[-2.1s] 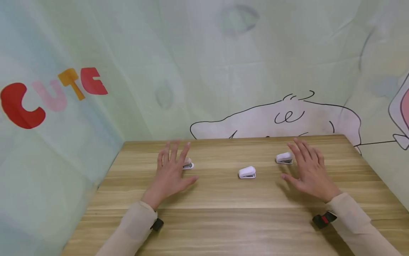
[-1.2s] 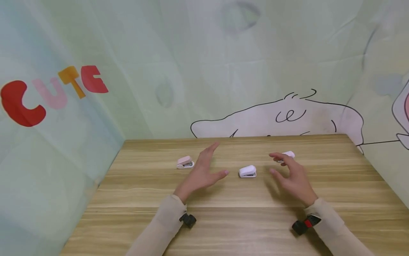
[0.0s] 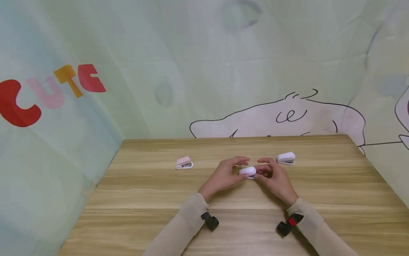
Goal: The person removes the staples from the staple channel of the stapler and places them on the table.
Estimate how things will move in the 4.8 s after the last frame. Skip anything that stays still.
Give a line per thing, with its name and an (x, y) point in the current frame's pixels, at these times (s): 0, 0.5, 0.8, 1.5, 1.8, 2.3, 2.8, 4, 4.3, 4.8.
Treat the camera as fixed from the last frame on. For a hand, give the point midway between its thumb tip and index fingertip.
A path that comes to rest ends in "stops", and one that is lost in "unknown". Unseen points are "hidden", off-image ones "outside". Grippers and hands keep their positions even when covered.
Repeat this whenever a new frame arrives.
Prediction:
small strip of staples: hidden hidden hidden hidden hidden hidden hidden hidden (248, 172) (256, 169)
left hand: (241, 166) (244, 166) (241, 163) (224, 165) stops
right hand: (247, 167) (247, 167) (247, 167) (247, 168) (244, 170) (242, 175) (240, 177) (241, 174) (241, 171) (249, 166)

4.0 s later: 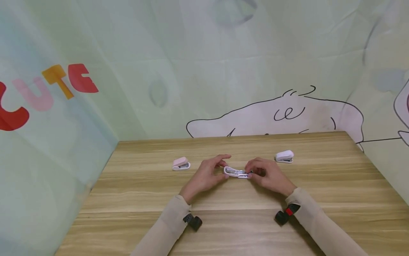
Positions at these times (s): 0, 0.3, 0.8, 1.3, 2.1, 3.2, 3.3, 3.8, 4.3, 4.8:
white mini stapler: (238, 173) (238, 172) (239, 172) (240, 173) (253, 169) stops
white mini stapler: (284, 156) (284, 156) (284, 156) (284, 156) (284, 156) (285, 155) (285, 155) (281, 156) (276, 158) (275, 157)
small strip of staples: hidden (247, 171) (254, 168) (258, 174) stops
left hand: (222, 165) (222, 165) (222, 165) (222, 165) (250, 155) (280, 151) (279, 151) (269, 146) (260, 148) (260, 149)
right hand: (239, 173) (239, 171) (247, 165) (248, 168) (281, 149) (282, 152) (283, 152) (282, 152) (278, 155) (274, 158)

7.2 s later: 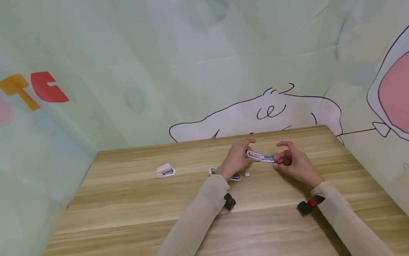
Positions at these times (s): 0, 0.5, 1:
left hand: (245, 149) (245, 149) (226, 142)
right hand: (267, 155) (269, 149) (255, 139)

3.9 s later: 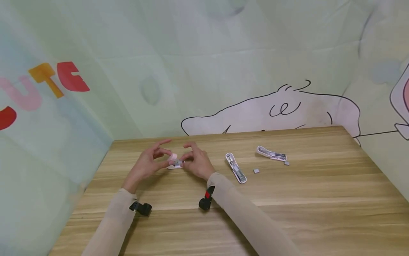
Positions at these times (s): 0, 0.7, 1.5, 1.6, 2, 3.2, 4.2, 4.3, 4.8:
small strip of staples: hidden hidden hidden hidden hidden hidden (182, 157) (184, 156) (192, 163)
left hand: (165, 150) (153, 155) stops
right hand: (176, 155) (175, 157) (169, 166) (170, 166) (171, 166) (170, 166) (174, 156) (177, 154) (184, 156)

